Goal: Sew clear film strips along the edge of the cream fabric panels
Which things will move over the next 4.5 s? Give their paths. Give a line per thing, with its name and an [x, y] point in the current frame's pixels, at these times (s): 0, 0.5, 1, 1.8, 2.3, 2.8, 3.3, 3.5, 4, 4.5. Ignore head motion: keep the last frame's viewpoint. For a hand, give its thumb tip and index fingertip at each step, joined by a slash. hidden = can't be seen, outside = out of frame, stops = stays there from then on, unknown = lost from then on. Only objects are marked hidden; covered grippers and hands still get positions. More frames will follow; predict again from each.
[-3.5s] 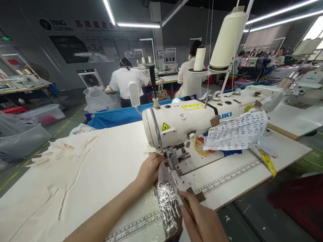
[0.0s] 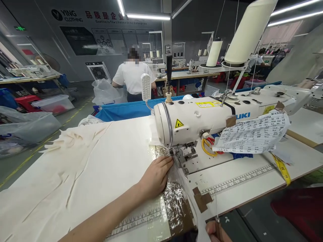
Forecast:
sheer white fabric piece: [188, 192] [188, 204] [182, 210] [175, 203] [168, 211] [170, 181] stops
wooden-handled awl: hidden hidden [199, 197] [188, 182] [171, 181] [180, 170] [178, 169] stops
left hand: [164, 171]/[174, 161] [167, 167]/[175, 161] [167, 165]/[174, 161] [168, 166]/[174, 162] [170, 161]/[172, 165] [168, 155]/[169, 159] stops

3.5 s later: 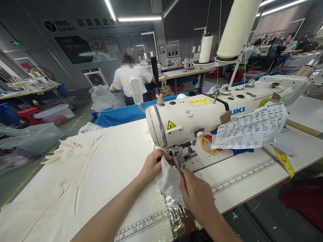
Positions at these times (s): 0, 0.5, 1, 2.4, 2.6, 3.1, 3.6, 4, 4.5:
sheer white fabric piece: [170, 182] [170, 181] [170, 181] [183, 205] [183, 206] [183, 201] [180, 191] [175, 186] [177, 184]
wooden-handled awl: [178, 170] [177, 169] [177, 168] [195, 211] [193, 210] [191, 202] [187, 195] [182, 185] [184, 190]
left hand: [168, 156]/[169, 159] [168, 156]/[169, 159] [167, 156]/[168, 158] [171, 176]/[174, 162] [172, 178]/[175, 163] [174, 184]/[176, 166] [173, 181]/[177, 166] [168, 171]/[173, 161] [176, 181]/[177, 166]
right hand: [184, 176]/[179, 170] [183, 176]/[178, 169] [183, 177]/[178, 170] [206, 223]/[193, 207] [203, 218]/[191, 204] [200, 212]/[189, 197] [195, 204]/[184, 193] [188, 195]/[180, 185] [189, 200]/[181, 191]

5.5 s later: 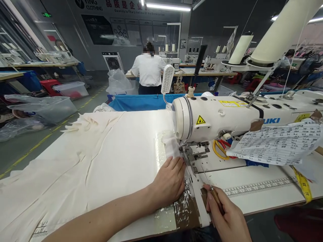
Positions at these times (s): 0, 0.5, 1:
sheer white fabric piece: [173, 151] [172, 148] [169, 144]
wooden-handled awl: [212, 190] [211, 189] [203, 189]
left hand: [186, 179]/[187, 164] [186, 179]/[187, 163] [183, 172]/[183, 160]
right hand: [209, 193]/[203, 187] [207, 191]/[203, 186] [201, 190]/[197, 179]

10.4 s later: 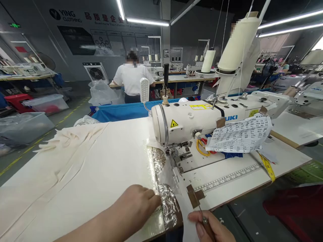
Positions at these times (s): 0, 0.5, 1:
sheer white fabric piece: hidden [163, 176] [162, 169]
left hand: [148, 196]/[150, 204] [161, 159]/[165, 161] [165, 156]/[166, 159]

